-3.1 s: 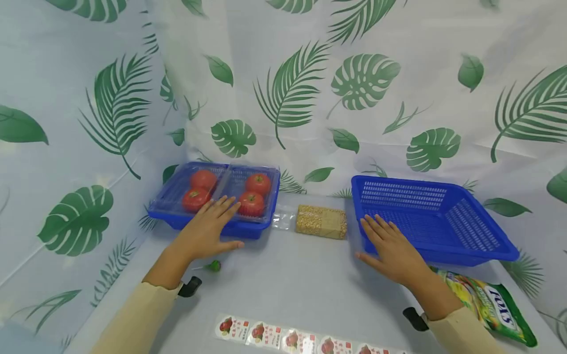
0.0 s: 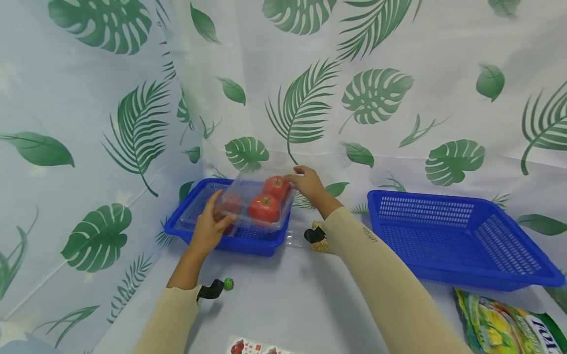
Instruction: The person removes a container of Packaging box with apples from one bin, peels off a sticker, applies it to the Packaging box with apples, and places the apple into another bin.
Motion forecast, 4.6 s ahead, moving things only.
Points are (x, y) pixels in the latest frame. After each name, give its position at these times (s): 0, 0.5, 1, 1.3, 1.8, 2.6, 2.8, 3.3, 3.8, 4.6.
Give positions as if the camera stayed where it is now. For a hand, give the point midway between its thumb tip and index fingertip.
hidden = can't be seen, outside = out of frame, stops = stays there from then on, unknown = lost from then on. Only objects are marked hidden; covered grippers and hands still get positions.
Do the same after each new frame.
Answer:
clear plastic box with two apples: (261, 196) (276, 201) (289, 214) (300, 221) (316, 240) (331, 270) (331, 276) (332, 291) stops
left hand: (239, 202) (249, 204) (258, 203) (264, 203) (277, 212) (299, 241) (298, 246) (301, 256) stops
right hand: (299, 172) (319, 178) (335, 202) (346, 216) (364, 245) (395, 284) (398, 292) (396, 307) (395, 304) (392, 299)

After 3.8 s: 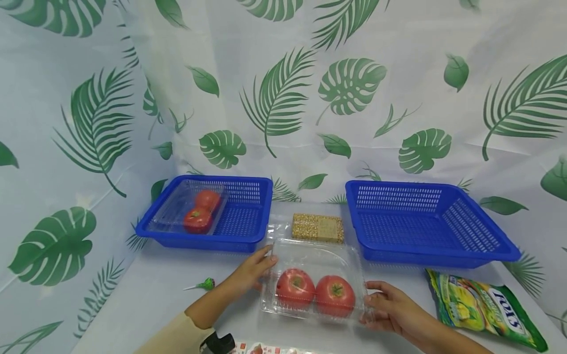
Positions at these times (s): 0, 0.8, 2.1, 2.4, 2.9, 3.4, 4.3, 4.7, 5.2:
strip of fruit stickers: (271, 350) (271, 350) (271, 350) (271, 350) (271, 350) (271, 350) (252, 351) (268, 348) outside
white sticker with apple picture: (239, 347) (239, 347) (239, 347) (239, 347) (239, 347) (239, 347) (241, 330) (267, 321) (278, 319)
left hand: (284, 250) (284, 251) (282, 250) (281, 252) (268, 271) (247, 325) (254, 332) (288, 324) (294, 321)
right hand: (374, 290) (372, 286) (366, 280) (367, 279) (369, 271) (327, 309) (281, 347) (283, 338) (294, 319)

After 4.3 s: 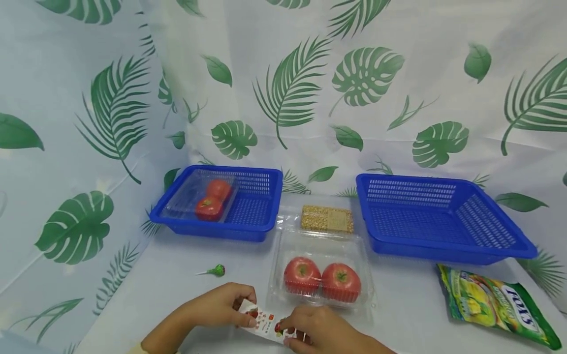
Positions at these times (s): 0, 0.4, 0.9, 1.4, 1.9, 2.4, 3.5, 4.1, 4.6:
strip of fruit stickers: (275, 327) (293, 323) (310, 334) (310, 333) (312, 338) (312, 339) (297, 338) (298, 339) (314, 340)
white sticker with apple picture: (253, 315) (280, 307) (291, 305) (293, 307) (294, 312) (293, 312) (283, 322) (285, 319) (305, 311)
left hand: (264, 319) (298, 312) (304, 310) (301, 315) (305, 318) (299, 321) (273, 322) (258, 326) (262, 317)
right hand: (291, 334) (294, 325) (304, 307) (305, 306) (304, 310) (304, 306) (298, 321) (304, 322) (329, 320)

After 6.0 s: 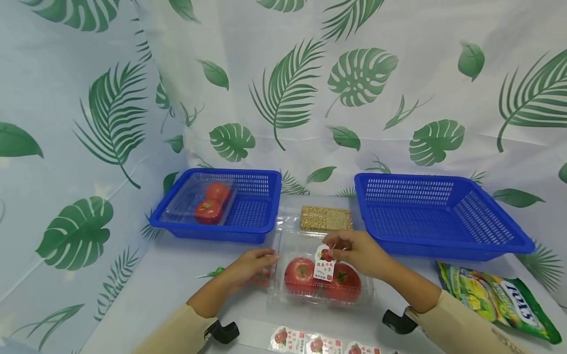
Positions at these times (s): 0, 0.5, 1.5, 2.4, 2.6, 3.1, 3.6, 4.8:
right hand: (335, 249) (332, 245) (329, 249) (329, 253) (325, 258) (332, 276) (338, 266) (347, 281)

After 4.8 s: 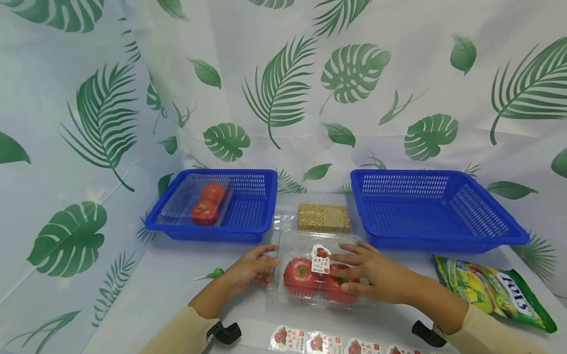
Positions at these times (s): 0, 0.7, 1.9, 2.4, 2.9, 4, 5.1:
clear plastic box with two apples: (320, 268) (322, 270) (327, 276) (341, 274) (344, 278) (339, 252) (348, 237)
white sticker with apple picture: (321, 260) (321, 260) (325, 263) (336, 264) (342, 264) (334, 233) (345, 222)
left hand: (288, 253) (289, 242) (290, 251) (295, 254) (301, 263) (302, 260) (319, 261)
right hand: (344, 278) (374, 267) (381, 280) (400, 263) (400, 250) (390, 234) (385, 233)

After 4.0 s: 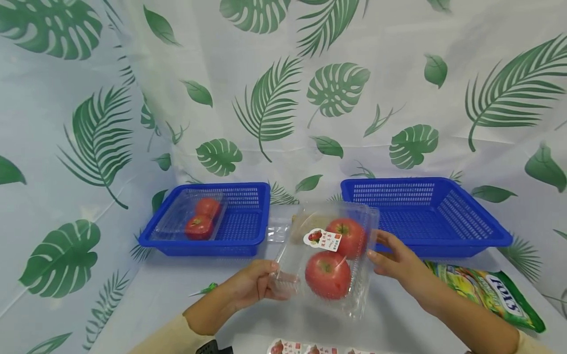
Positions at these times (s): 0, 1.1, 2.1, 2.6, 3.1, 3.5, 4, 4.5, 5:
clear plastic box with two apples: (329, 259) (337, 244) (357, 228) (381, 215) (406, 205) (424, 201) (441, 202) (444, 211) (441, 211)
white sticker with apple picture: (322, 240) (333, 229) (350, 213) (377, 199) (405, 189) (422, 185) (438, 189) (435, 198) (435, 202)
left hand: (293, 268) (310, 268) (332, 255) (348, 235) (363, 226) stops
right hand: (377, 239) (373, 238) (393, 217) (420, 205) (447, 197) (466, 194) (478, 195) (485, 199) (488, 202)

